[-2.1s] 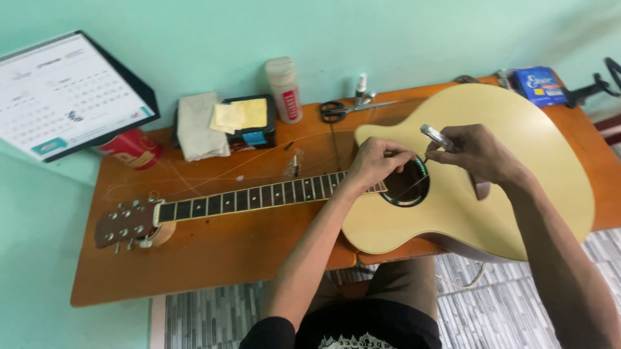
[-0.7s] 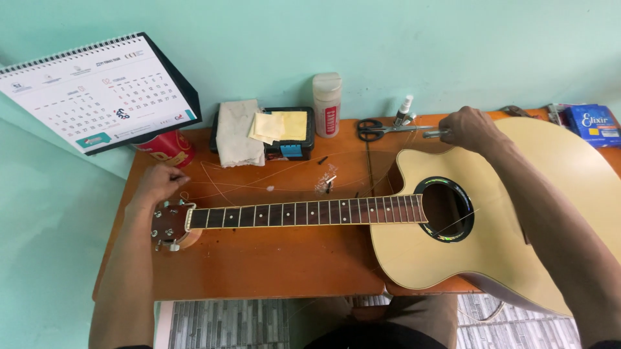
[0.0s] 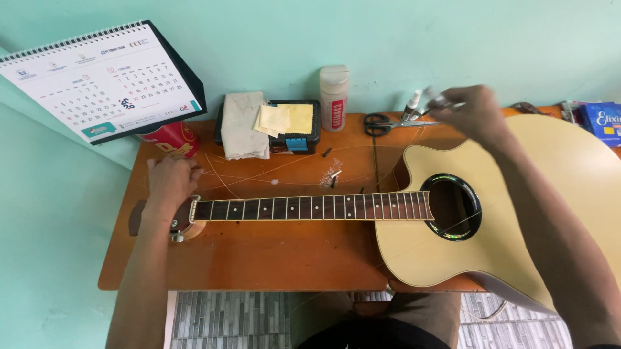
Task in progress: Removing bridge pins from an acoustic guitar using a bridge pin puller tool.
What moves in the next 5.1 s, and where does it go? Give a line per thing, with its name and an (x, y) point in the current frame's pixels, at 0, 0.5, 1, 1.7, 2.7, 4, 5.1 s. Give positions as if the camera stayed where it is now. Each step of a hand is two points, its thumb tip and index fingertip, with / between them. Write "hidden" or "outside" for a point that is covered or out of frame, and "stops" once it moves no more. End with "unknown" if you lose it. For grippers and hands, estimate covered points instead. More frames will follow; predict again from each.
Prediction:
clear-handled screwdriver: (442, 103) (350, 148) (376, 121) outside (608, 156) (589, 166) (523, 180)
thin guitar string: (460, 223) (460, 223) (460, 223) (501, 192) (495, 191) (499, 184) (491, 185)
left hand: (201, 172)/(199, 167) (206, 182)/(207, 181) (214, 171)/(214, 170) (509, 194)/(497, 189) (496, 191)/(502, 198) (484, 186)/(502, 187) (483, 185)/(499, 186)
right hand: (426, 114)/(432, 100) (355, 157)/(347, 149) (378, 129)/(383, 126) (595, 178)/(601, 171) (577, 160)/(585, 153) (553, 170)/(573, 173) (526, 178)/(523, 176)

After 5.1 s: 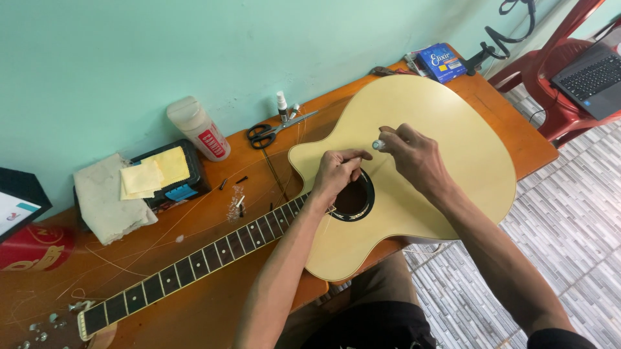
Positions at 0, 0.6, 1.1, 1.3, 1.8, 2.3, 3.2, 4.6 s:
clear-handled screwdriver: (382, 145) (417, 117) (412, 123) (404, 128) (407, 131) (386, 150) (382, 155) (406, 116)
thin guitar string: (367, 157) (354, 161) (340, 174) (340, 174) (340, 175) (339, 174) (326, 176) (322, 177)
left hand: (358, 161)/(371, 156) (351, 166)/(364, 162) (332, 181)/(344, 176) (330, 180)/(343, 176) (328, 181)/(342, 179) (328, 181)/(341, 179) (317, 181)/(330, 181) (313, 182)/(328, 180)
right hand: (384, 143)/(381, 143) (399, 126)/(409, 130) (397, 131)/(403, 128) (393, 132)/(396, 133) (398, 135)/(398, 133) (385, 145)/(380, 147) (382, 147)/(375, 147) (394, 125)/(396, 122)

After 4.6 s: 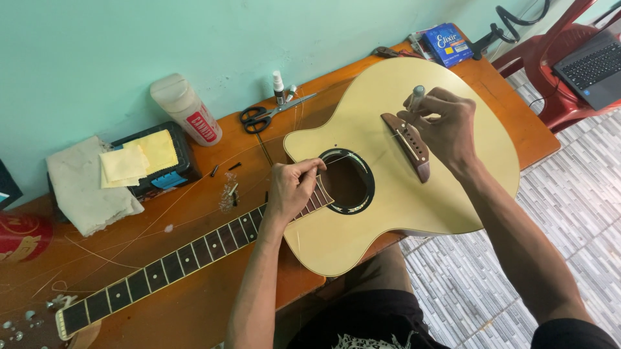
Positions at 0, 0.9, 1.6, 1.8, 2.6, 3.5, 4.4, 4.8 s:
clear-handled screwdriver: (414, 102) (392, 126) (368, 150) (366, 152) (366, 149) (431, 117) (420, 122) (426, 105)
right hand: (401, 111)/(403, 108) (389, 124)/(390, 122) (373, 145)/(374, 147) (372, 145)/(375, 142) (373, 154)/(363, 143) (416, 126)/(421, 118) (417, 125)/(412, 117) (409, 116)/(413, 121)

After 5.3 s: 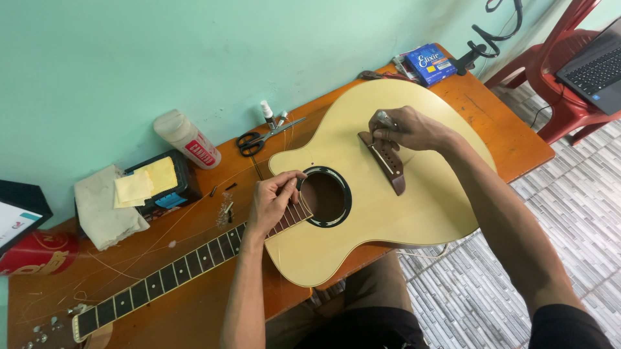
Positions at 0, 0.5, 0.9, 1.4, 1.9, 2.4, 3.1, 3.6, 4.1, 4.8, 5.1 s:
clear-handled screwdriver: (386, 121) (389, 118) (346, 115) (293, 112) (292, 120) (289, 120) (283, 122) (268, 113) (219, 179) (221, 189) (219, 191)
black bridge pin: (374, 141) (372, 138) (332, 135) hidden hidden hidden hidden hidden hidden hidden hidden
thin guitar string: (303, 175) (293, 178) (239, 208) (174, 216) (203, 225) (205, 224) (204, 226) hidden hidden hidden hidden
left hand: (295, 179)/(306, 177) (286, 182)/(297, 181) (118, 294)/(134, 281) outside/(5, 287) (91, 273)/(95, 269) (99, 262)/(101, 258) (105, 264)/(108, 260) (52, 296)/(45, 285) (107, 330)/(90, 318) (113, 327)/(93, 316) (111, 329)/(92, 317)
right hand: (371, 135)/(377, 138) (373, 131)/(381, 138) (336, 129)/(338, 132) (298, 114)/(293, 113) (305, 128)/(298, 119) (297, 124)/(298, 120) (288, 125)/(285, 122) (264, 121)/(263, 117) (229, 184)/(224, 184) (224, 191)/(212, 188) (220, 184)/(209, 188)

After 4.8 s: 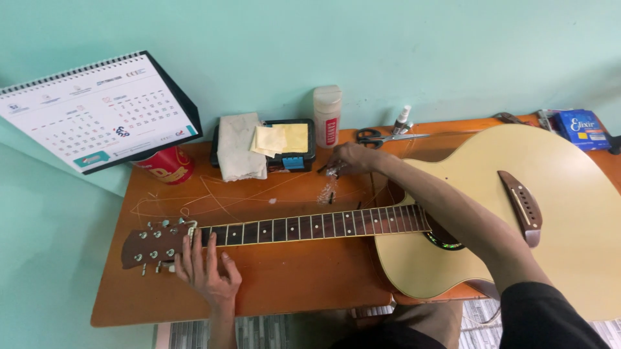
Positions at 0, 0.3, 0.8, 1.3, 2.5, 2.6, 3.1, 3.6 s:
small spray bottle with white cap: (401, 120) (401, 120) (401, 120) (401, 120) (422, 110) (424, 131) (442, 145) (443, 126)
left hand: (223, 252)/(213, 235) (222, 252)/(213, 235) (222, 252)/(213, 235) (224, 252)/(214, 234) (352, 199)/(356, 181) (367, 195)/(370, 176) (365, 200)/(373, 188) (367, 201)/(375, 192)
right hand: (338, 173)/(327, 166) (336, 165)/(324, 165) (344, 169)/(338, 162) (410, 127)/(414, 129) (414, 125)/(417, 118) (418, 148)/(424, 141) (437, 162)/(448, 159) (446, 135)/(450, 131)

